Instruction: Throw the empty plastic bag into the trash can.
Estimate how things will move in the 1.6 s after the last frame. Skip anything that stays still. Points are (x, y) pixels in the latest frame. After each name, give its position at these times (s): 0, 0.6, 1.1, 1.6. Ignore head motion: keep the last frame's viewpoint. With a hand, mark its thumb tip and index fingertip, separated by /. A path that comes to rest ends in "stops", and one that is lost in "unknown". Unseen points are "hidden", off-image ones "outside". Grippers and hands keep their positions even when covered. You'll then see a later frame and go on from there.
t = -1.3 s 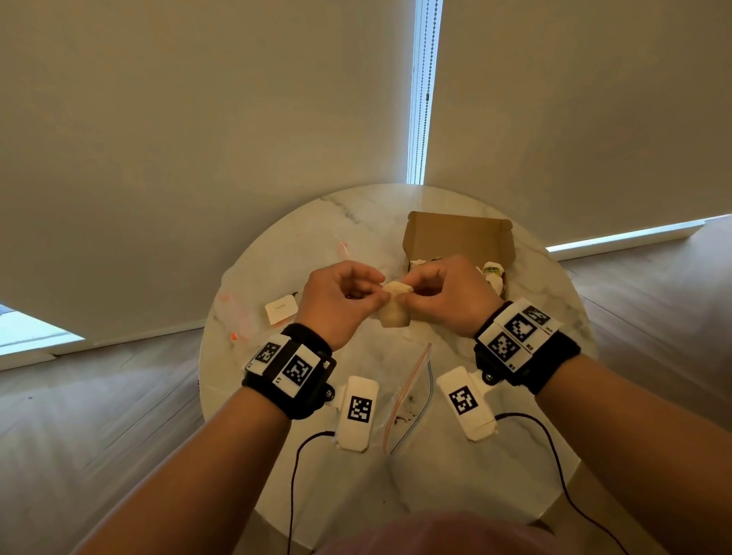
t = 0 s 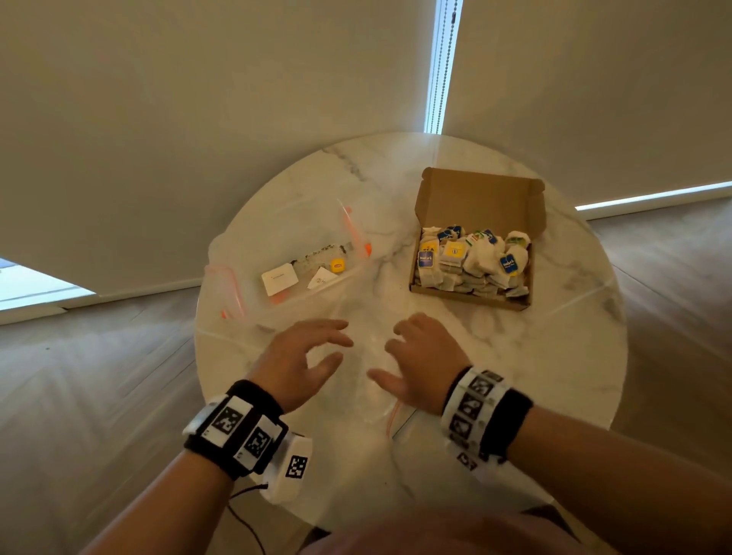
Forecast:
clear plastic zip bag: (372, 383) (366, 397) (356, 396) (341, 385)
left hand: (342, 352)/(353, 338) (343, 379)/(352, 361) (369, 328)/(370, 338) (360, 346)/(362, 319)
right hand: (369, 370)/(395, 357) (394, 413)/(392, 367) (363, 388)/(354, 376) (367, 367)/(360, 368)

